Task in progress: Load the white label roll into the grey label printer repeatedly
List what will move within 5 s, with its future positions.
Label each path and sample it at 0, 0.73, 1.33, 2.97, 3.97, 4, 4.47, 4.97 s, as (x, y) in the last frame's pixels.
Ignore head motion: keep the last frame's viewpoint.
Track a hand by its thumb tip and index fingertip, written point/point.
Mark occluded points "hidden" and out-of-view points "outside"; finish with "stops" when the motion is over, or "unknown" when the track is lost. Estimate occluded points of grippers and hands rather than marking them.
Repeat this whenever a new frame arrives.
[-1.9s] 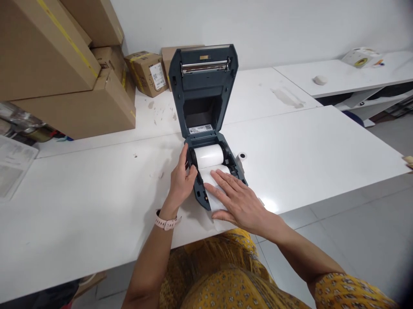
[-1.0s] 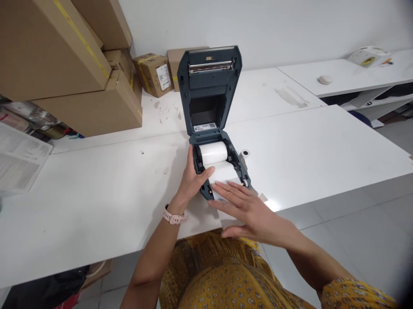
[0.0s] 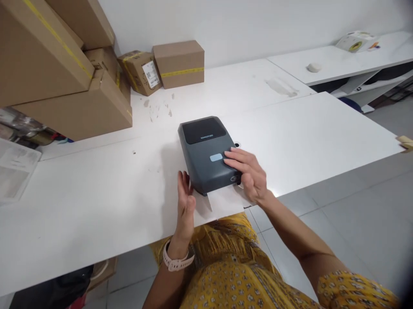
grey label printer: (208, 154) (208, 152) (209, 156) (208, 156) (202, 132) (202, 132) (200, 129) (202, 132)
large white label roll: (204, 147) (204, 147) (204, 147) (204, 147) (204, 147) (204, 147) (202, 149) (244, 106)
left hand: (190, 193)/(179, 170) (206, 178)/(186, 159) (228, 203)/(227, 210) (209, 190)/(179, 156) (193, 156)/(181, 140) (192, 156)/(181, 141) (189, 158)/(182, 142) (189, 159)/(183, 142)

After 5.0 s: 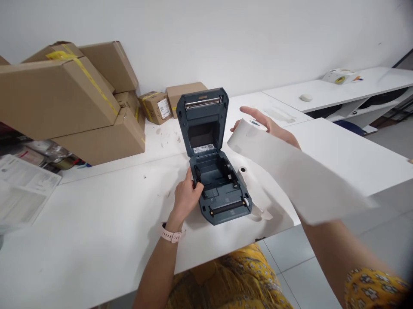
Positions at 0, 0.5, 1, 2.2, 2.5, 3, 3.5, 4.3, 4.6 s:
grey label printer: (210, 158) (210, 157) (210, 157) (208, 156) (209, 156) (209, 156) (209, 156) (220, 173) (219, 183)
large white label roll: (248, 137) (243, 152) stops
small white label roll: (243, 172) (243, 172) (243, 172) (210, 179) (213, 181) (214, 181) (215, 181) (215, 180) hidden
left hand: (198, 184)/(192, 166) (198, 183)/(194, 166) (198, 183)/(194, 167) (198, 184)/(194, 166) (199, 183)/(193, 167) (203, 180)/(195, 166) (206, 178)/(196, 165) (242, 239)/(250, 231) (248, 244)/(254, 236)
right hand: (248, 137)/(243, 111) (251, 153)/(240, 132) (244, 178)/(239, 164) (219, 193)/(212, 189) (225, 218)/(215, 200) (223, 218)/(214, 203) (224, 224)/(216, 205) (252, 128)/(229, 125) (248, 208)/(233, 197)

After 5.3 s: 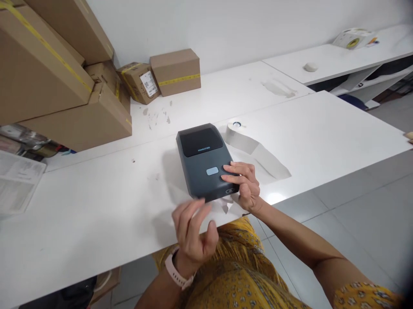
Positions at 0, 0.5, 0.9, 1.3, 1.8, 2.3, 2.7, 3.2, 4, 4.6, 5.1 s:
grey label printer: (206, 161) (212, 168) (206, 169) (198, 167) (193, 158) (194, 140) (197, 140) (195, 139) stops
large white label roll: (235, 131) (235, 131) (235, 131) (235, 131) (235, 131) (235, 131) (235, 131) (235, 131) (235, 131) (235, 130) (215, 129)
small white label roll: hidden hidden hidden hidden (204, 160) (204, 160) (204, 160) (204, 158) (240, 156) (237, 155) (237, 155)
left hand: (211, 218)/(214, 207) (235, 195)/(238, 209) (179, 183)/(189, 190) (170, 159)/(175, 160) (179, 164)/(180, 153) (190, 166)/(180, 152) (188, 159)/(175, 149) (192, 162)/(179, 140) (188, 164)/(176, 141) stops
right hand: (244, 185)/(221, 177) (245, 185)/(222, 179) (221, 183)/(213, 173) (212, 188)/(212, 176) (234, 122)/(206, 102) (179, 9)/(181, 51) (211, 106)/(210, 110) (204, 159)/(198, 162) (243, 161)/(235, 155) (244, 134)/(236, 116) (223, 147)/(207, 129)

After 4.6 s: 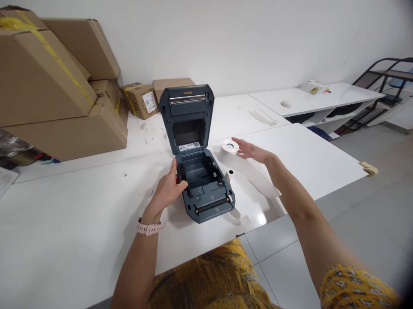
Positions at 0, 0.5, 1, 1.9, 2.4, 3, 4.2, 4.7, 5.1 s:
grey label printer: (196, 156) (195, 156) (191, 156) (194, 156) (194, 155) (193, 161) (207, 178) (207, 175) (208, 181)
large white label roll: (229, 151) (214, 150) (197, 172) (196, 171) (197, 171) (198, 172) hidden hidden hidden
left hand: (184, 181)/(174, 158) (184, 182)/(174, 157) (184, 183)/(174, 158) (184, 183)/(174, 158) (185, 183)/(174, 158) (218, 217)/(212, 191) (205, 219)/(208, 196) (200, 227)/(202, 209) (229, 233)/(223, 236)
right hand: (237, 156)/(230, 139) (220, 167)/(206, 150) (199, 183)/(191, 169) (206, 234)/(198, 198) (207, 233)/(200, 198) (226, 174)/(214, 151) (233, 206)/(215, 194) (235, 200)/(216, 195) (234, 197)/(215, 196)

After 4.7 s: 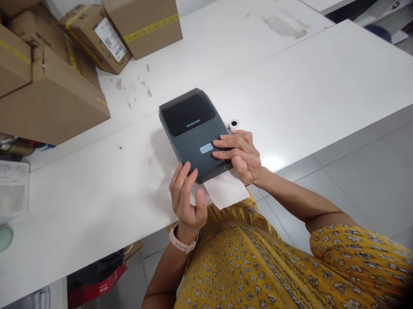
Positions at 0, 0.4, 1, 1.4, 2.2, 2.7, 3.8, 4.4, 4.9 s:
grey label printer: (196, 136) (198, 143) (191, 143) (188, 144) (193, 146) (184, 149) (183, 112) stops
large white label roll: hidden hidden hidden hidden hidden hidden (193, 131) (198, 120) (241, 90)
left hand: (198, 191)/(197, 174) (229, 192)/(225, 193) (178, 183)/(188, 191) (152, 143)/(161, 143) (169, 150)/(169, 137) (167, 161)/(166, 138) (180, 145)/(172, 135) (177, 147)/(178, 137) (177, 147)/(178, 137)
right hand: (234, 159)/(211, 157) (233, 156)/(211, 157) (217, 160)/(205, 155) (202, 159)/(207, 161) (207, 170)/(206, 156) (228, 162)/(218, 133) (156, 67)/(154, 67) (203, 144)/(170, 116) (239, 95)/(234, 73)

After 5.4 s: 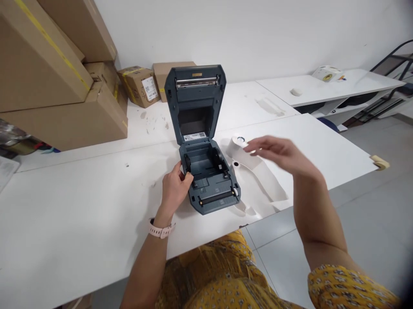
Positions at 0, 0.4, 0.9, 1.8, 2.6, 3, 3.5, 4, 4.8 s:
grey label printer: (202, 144) (201, 146) (201, 147) (200, 148) (200, 148) (203, 153) (213, 169) (209, 171) (209, 171)
small white label roll: (236, 167) (234, 166) (204, 170) (205, 173) (205, 172) (206, 173) (208, 172) hidden hidden
left hand: (188, 174)/(190, 165) (188, 174)/(190, 165) (189, 174)/(187, 162) (194, 172)/(187, 158) (197, 172)/(182, 156) (236, 230)/(232, 204) (225, 218)/(231, 214) (231, 230)/(237, 222) (196, 213)/(185, 199)
right hand: (258, 150)/(250, 141) (235, 167)/(230, 158) (203, 173)/(196, 165) (214, 202)/(206, 190) (217, 207)/(207, 197) (264, 99)/(243, 98) (235, 124)/(216, 126) (241, 197)/(221, 183) (244, 190)/(218, 186)

